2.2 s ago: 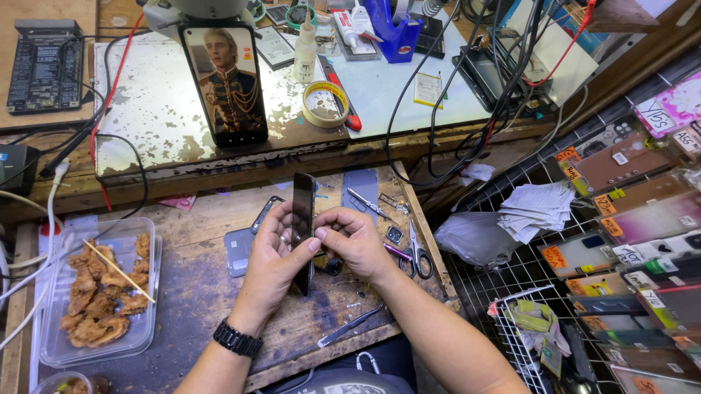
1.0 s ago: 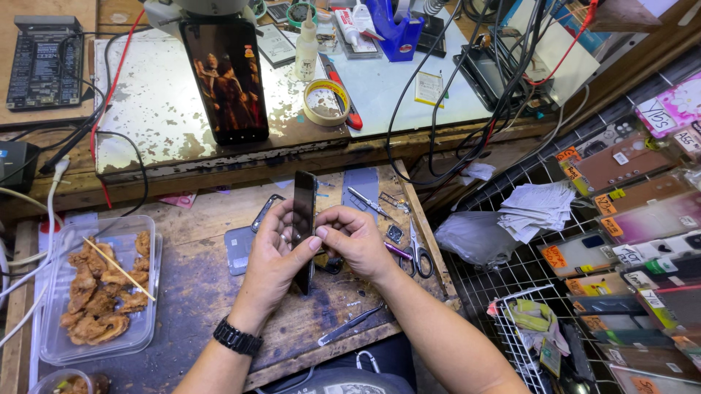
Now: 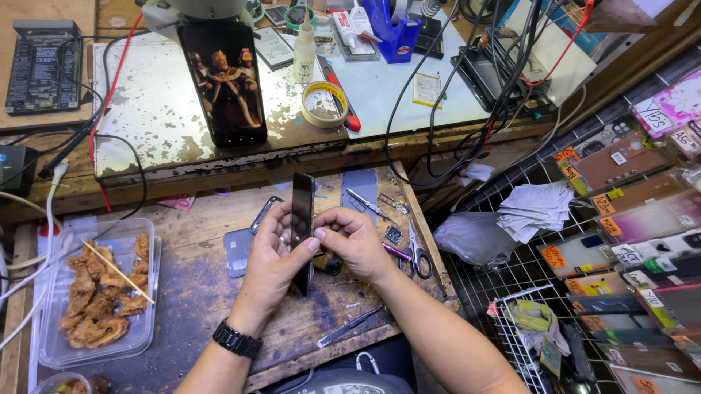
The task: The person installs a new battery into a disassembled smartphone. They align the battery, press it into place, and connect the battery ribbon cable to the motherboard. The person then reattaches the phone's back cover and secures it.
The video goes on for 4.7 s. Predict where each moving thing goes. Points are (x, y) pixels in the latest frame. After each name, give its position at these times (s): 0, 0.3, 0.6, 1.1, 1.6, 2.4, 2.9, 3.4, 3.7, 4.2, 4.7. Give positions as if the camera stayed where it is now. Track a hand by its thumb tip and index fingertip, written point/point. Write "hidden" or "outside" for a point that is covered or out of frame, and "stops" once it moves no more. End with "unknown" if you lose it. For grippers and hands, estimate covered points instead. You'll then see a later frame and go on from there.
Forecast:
left hand: (317, 241)/(301, 202) (315, 240)/(299, 201) (316, 241)/(300, 201) (316, 239)/(299, 201) (315, 241)/(299, 201) (314, 239)/(299, 201) (314, 239)/(298, 201) (314, 238)/(297, 201) (310, 236)/(294, 199) (306, 234)/(288, 197) (306, 231)/(288, 194)
right hand: (319, 231)/(315, 225) (318, 231)/(314, 225) (319, 230)/(315, 224) (319, 232)/(315, 226) (319, 231)/(315, 225) (318, 231)/(314, 225) (318, 230)/(314, 224) (315, 230)/(312, 225) (313, 228)/(309, 223) (309, 222)/(306, 222) (309, 219)/(308, 221)

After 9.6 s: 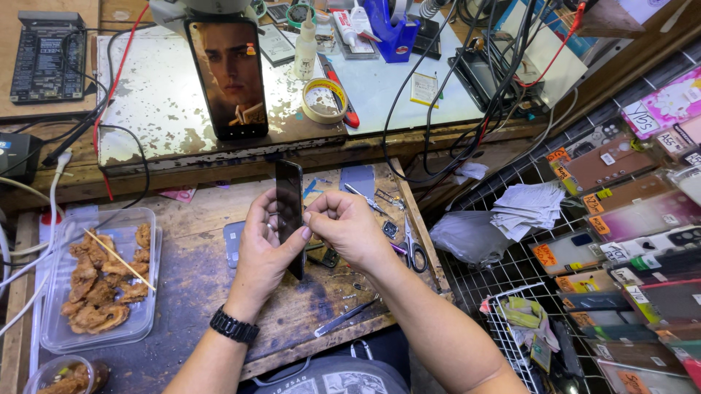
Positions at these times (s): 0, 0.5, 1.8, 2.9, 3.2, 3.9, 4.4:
black disassembled smartphone: (291, 219) (284, 221) (289, 240) (291, 243) stops
left hand: (310, 230)/(287, 190) (282, 220)/(291, 196) (291, 243)/(303, 211) (297, 247)/(306, 217) stops
right hand: (307, 217)/(306, 219) (309, 223)/(310, 211) (304, 240)/(303, 231) (308, 247)/(304, 237) (312, 248)/(305, 235) stops

